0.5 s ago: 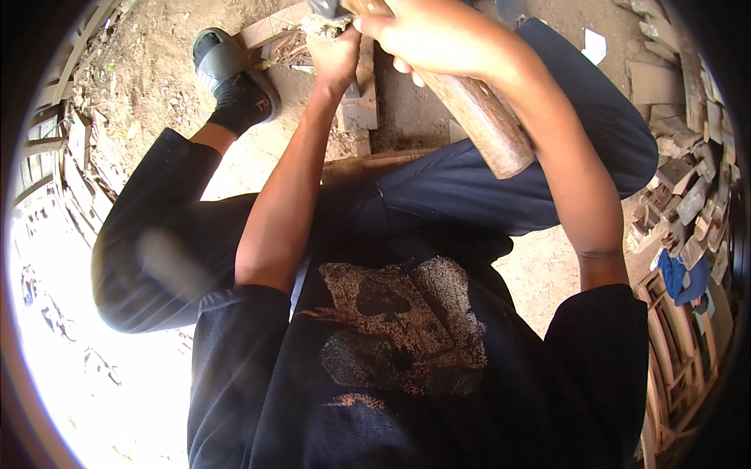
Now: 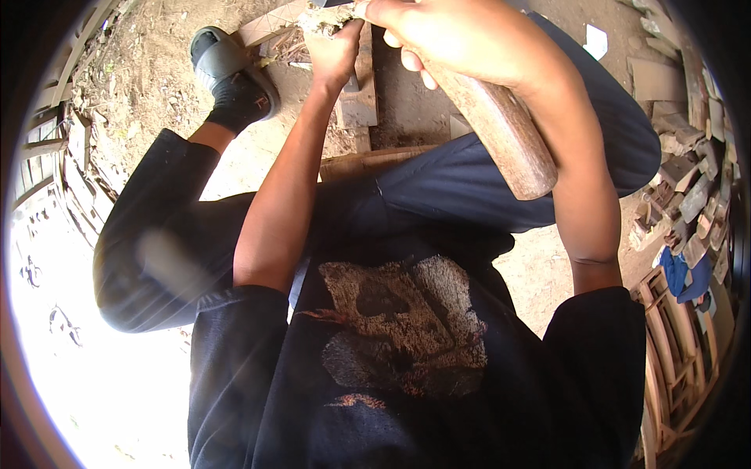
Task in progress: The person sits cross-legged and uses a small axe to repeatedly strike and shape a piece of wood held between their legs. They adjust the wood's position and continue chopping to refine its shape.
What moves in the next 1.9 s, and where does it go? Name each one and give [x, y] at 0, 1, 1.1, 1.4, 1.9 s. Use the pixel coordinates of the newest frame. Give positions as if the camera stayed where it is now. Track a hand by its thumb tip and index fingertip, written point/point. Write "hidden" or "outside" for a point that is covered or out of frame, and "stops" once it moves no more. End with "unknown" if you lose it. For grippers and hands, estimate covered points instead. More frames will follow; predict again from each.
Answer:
small axe with wooden handle: [455, 82] [457, 101] [456, 104] [458, 94] [470, 71]
left hand: [350, 23]/[348, 23] [365, 35]/[361, 36] [363, 36]/[360, 38] [363, 35]/[359, 37] [353, 10]/[349, 21]
right hand: [370, 3]/[384, 13] [395, 28]/[395, 31] [396, 31]/[396, 34] [399, 24]/[403, 30] [426, 37]/[430, 44]

